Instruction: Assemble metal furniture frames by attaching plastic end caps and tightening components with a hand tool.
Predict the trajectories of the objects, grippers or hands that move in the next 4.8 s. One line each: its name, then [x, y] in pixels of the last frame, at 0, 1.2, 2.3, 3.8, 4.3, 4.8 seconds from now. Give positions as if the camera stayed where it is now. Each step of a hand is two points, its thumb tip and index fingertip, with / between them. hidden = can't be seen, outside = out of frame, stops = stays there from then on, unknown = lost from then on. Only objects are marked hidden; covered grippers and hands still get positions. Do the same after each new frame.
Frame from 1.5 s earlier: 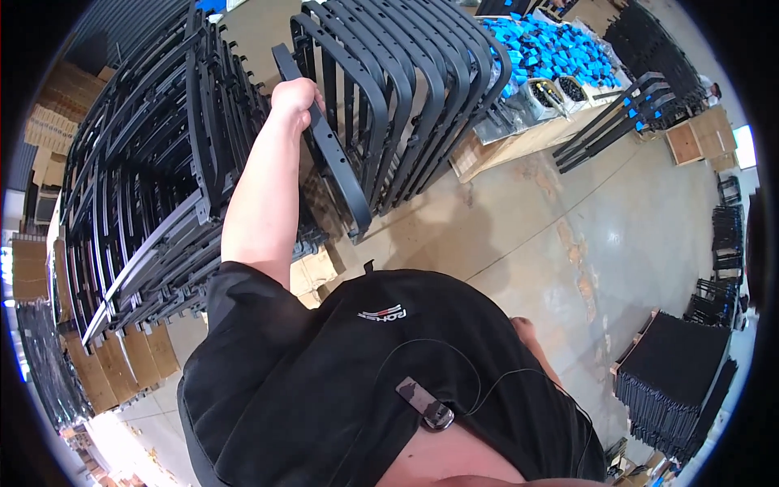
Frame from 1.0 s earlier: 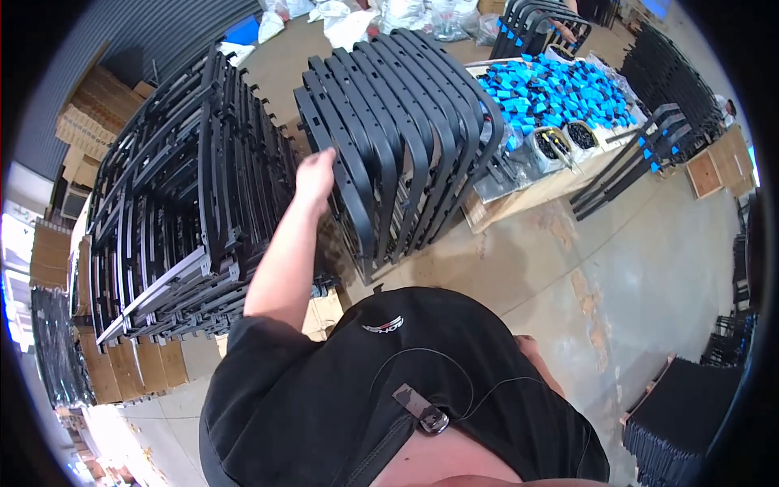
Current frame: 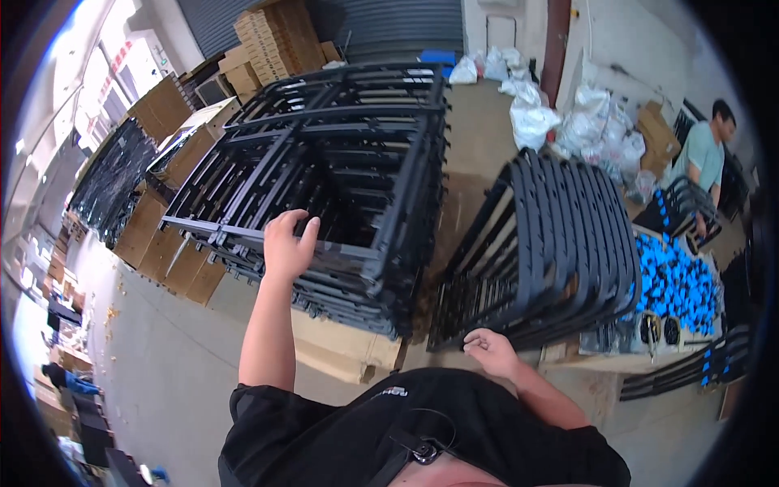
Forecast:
black U-shaped metal frame: [351, 183] [346, 175] [269, 161] [252, 231] [278, 269] [283, 279]
left hand: [314, 221]/[306, 215] [314, 234]/[306, 237] [240, 222]/[248, 222] [206, 372]/[215, 385] [224, 394]/[228, 396] [216, 401]/[221, 399]
right hand: [467, 349]/[466, 342] [411, 104]/[426, 98] [244, 245]/[254, 239] [265, 302]/[279, 273] [370, 368]/[368, 356] [385, 311]/[407, 312]

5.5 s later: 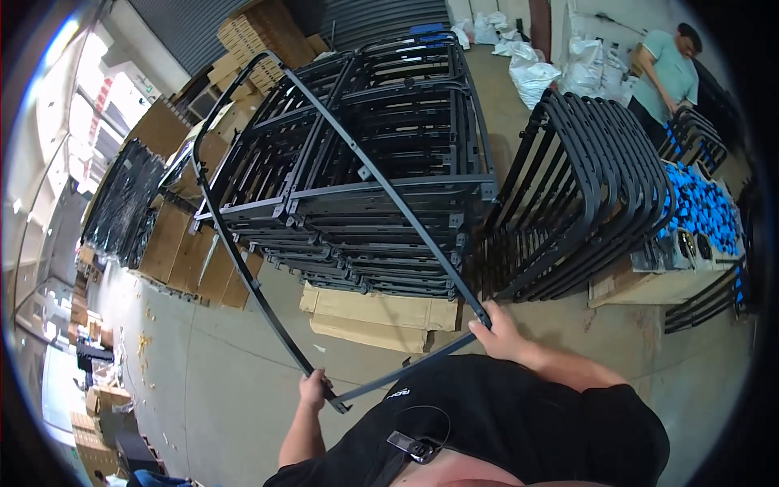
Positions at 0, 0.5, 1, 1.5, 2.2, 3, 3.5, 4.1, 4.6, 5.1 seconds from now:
black U-shaped metal frame: [329, 234] [324, 238] [291, 232] [294, 158] [716, 318] [708, 354] [720, 305] [697, 301] [696, 271] [714, 242]
left hand: [321, 371]/[321, 374] [318, 356]/[321, 366] [291, 345]/[293, 355] [315, 334]/[313, 344] [486, 286]/[521, 291] [639, 285]/[644, 296] [684, 242]/[684, 251] [699, 266]/[693, 275] [682, 257]/[684, 250] [683, 226]/[682, 234]
right hand: [472, 326]/[480, 315] [478, 360]/[488, 352] [392, 255]/[408, 259] [473, 142]/[477, 161] unknown

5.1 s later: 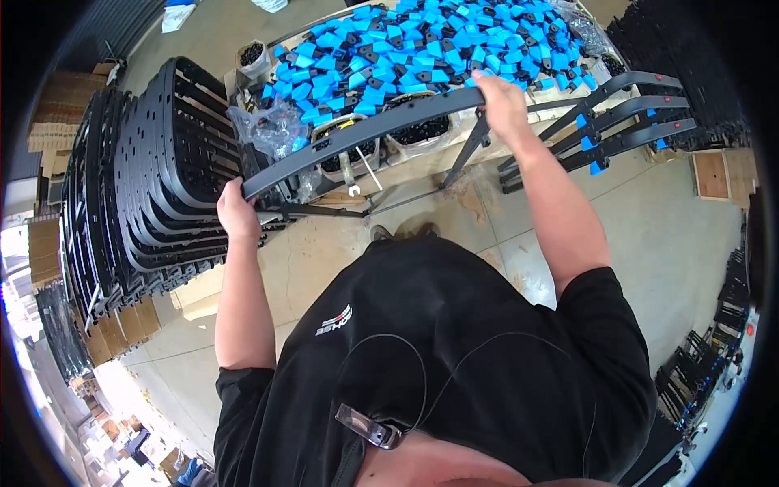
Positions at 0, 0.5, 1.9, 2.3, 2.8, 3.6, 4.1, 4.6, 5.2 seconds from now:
handful of black bolts: hidden hidden hidden hidden hidden hidden hidden [426, 137] [313, 38]
left hand: [234, 179]/[246, 185] [245, 179]/[253, 197] [285, 135]/[276, 147] stops
right hand: [475, 75]/[471, 93] [517, 89]/[508, 90] [426, 124]/[425, 122] [422, 121]/[424, 119] [419, 124]/[419, 116] [416, 120]/[419, 115] [409, 114]/[410, 109] [429, 120]/[419, 124] [303, 37]/[291, 33]

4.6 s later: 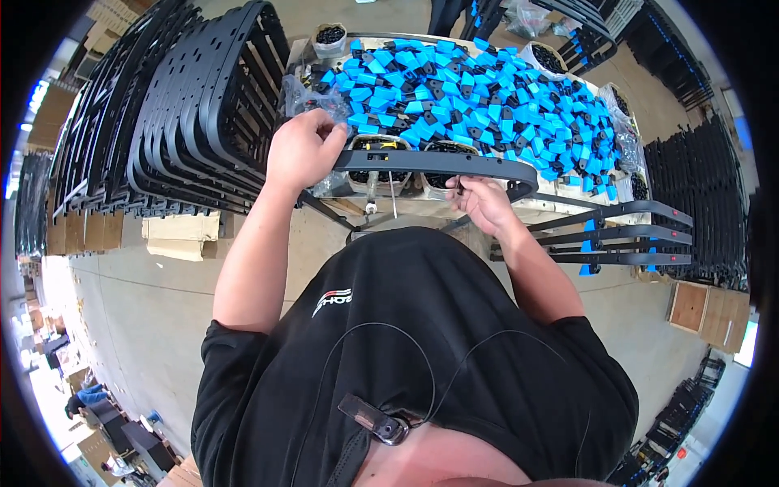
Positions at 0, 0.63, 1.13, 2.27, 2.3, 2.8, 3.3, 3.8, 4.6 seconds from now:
handful of black bolts: [458, 189] [412, 58] hidden hidden hidden hidden hidden hidden [407, 84]
small black nuts: hidden hidden hidden hidden hidden hidden [371, 169] [365, 172] [388, 66]
left hand: [342, 130]/[330, 134] [343, 128]/[331, 133] [310, 98]/[286, 51] [155, 207]/[168, 102] [149, 211]/[164, 104] [357, 190]/[357, 178] [374, 176]/[371, 163] [366, 171]/[365, 166] [387, 61]/[385, 58]
right hand: [467, 176]/[457, 176] [405, 52]/[396, 43] [390, 84]/[390, 88] [392, 82]/[392, 82] [393, 81]/[393, 81] [389, 85]/[391, 86] [394, 91]/[394, 93] [392, 91]/[393, 95] [402, 52]/[391, 75]

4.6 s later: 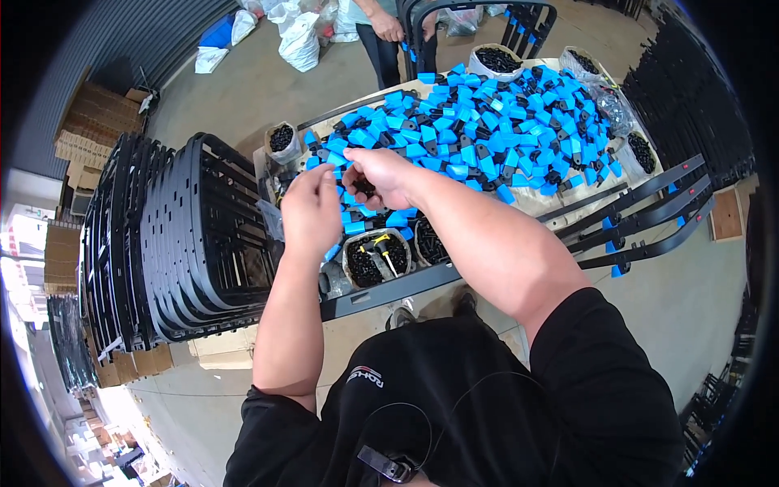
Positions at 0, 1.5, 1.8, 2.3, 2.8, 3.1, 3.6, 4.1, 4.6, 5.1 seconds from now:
handful of black bolts: [364, 186] [370, 175] hidden hidden hidden [379, 172] hidden hidden hidden [522, 117]
blue and black plastic end caps: hidden hidden hidden hidden hidden hidden hidden hidden [351, 191] [370, 374]
right hand: [344, 153]/[344, 185] [353, 156]/[372, 169] [350, 159]/[370, 171] [348, 165]/[368, 175] [347, 170]/[361, 179] [363, 161]/[365, 166] [378, 122]/[381, 142] [373, 120]/[387, 137] [364, 119]/[375, 130] [525, 55]/[523, 104]

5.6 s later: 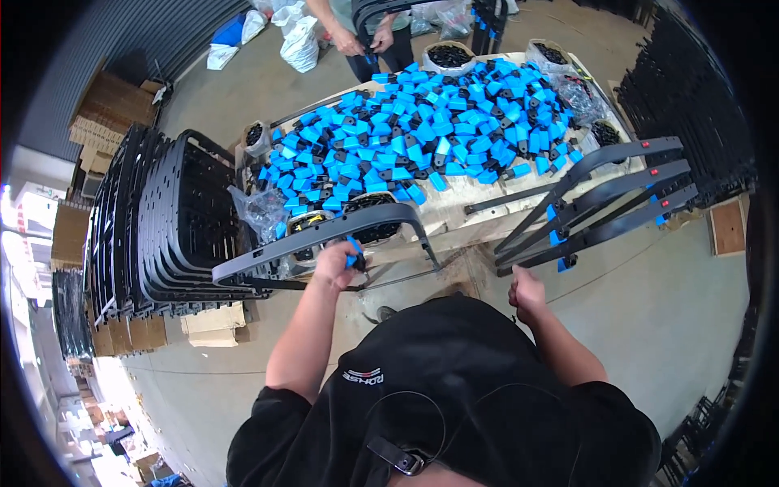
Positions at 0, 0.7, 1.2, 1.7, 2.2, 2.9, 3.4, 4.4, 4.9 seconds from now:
handful of black bolts: [393, 192] [457, 268] [436, 279] [444, 278] [426, 270] [446, 254] [436, 247] [445, 263] [436, 267]
blue and black plastic end caps: [354, 254] [391, 268] [412, 278] [413, 276] [409, 289] [428, 280] [426, 264] [406, 264] hidden
left hand: [354, 248]/[354, 238] [409, 276]/[399, 272] [427, 289]/[420, 271] [432, 284]/[426, 276] [415, 265]/[411, 265] [437, 270]/[434, 266] [432, 260]/[434, 251] [421, 269]/[413, 256] [437, 275]/[435, 260]
right hand: [514, 264]/[518, 278] [465, 236]/[446, 256] [429, 242]/[411, 269] [436, 260]/[425, 271] [426, 278]/[429, 283] [446, 241]/[444, 254] [433, 236]/[435, 249] [447, 224]/[430, 256] [434, 232]/[415, 252]

